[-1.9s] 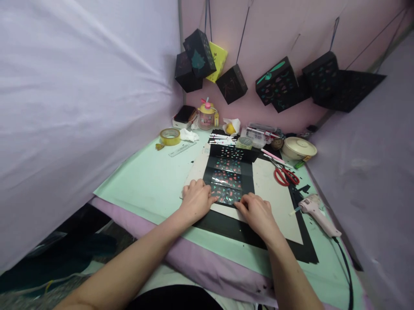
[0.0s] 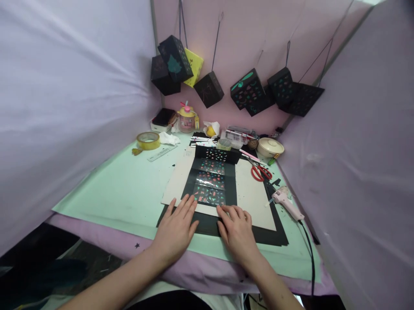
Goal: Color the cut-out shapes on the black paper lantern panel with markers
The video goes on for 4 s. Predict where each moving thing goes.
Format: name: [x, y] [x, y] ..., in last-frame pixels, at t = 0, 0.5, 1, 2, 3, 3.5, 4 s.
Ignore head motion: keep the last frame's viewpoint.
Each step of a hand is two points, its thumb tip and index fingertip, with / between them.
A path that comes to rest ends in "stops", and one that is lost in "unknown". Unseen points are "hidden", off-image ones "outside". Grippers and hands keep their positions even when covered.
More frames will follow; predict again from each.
black paper lantern panel with colorful cut-outs: [212, 177] [213, 177] [213, 177] [213, 177] [212, 177] [214, 169] [213, 169]
pink hot glue gun: [286, 201] [286, 201] [284, 198] [287, 188] [269, 195] stops
left hand: [197, 219]/[200, 202] [195, 220]/[200, 199] [195, 220]/[200, 203] [195, 220]/[200, 203] [195, 221]/[201, 201] [205, 186]/[208, 186] [208, 188]/[210, 190]
right hand: [221, 220]/[217, 207] [263, 202]/[269, 190] [283, 202]/[289, 196] [282, 194]/[279, 191] [215, 207]/[217, 208] [217, 189]/[220, 187] [215, 189]/[214, 191]

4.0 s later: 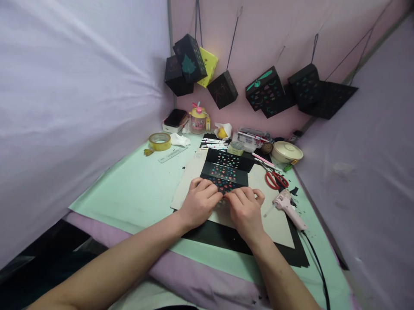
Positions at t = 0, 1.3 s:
left hand: [220, 195]/[221, 198] [206, 194]/[202, 197]
right hand: [227, 197]/[226, 199] [234, 197]/[241, 202]

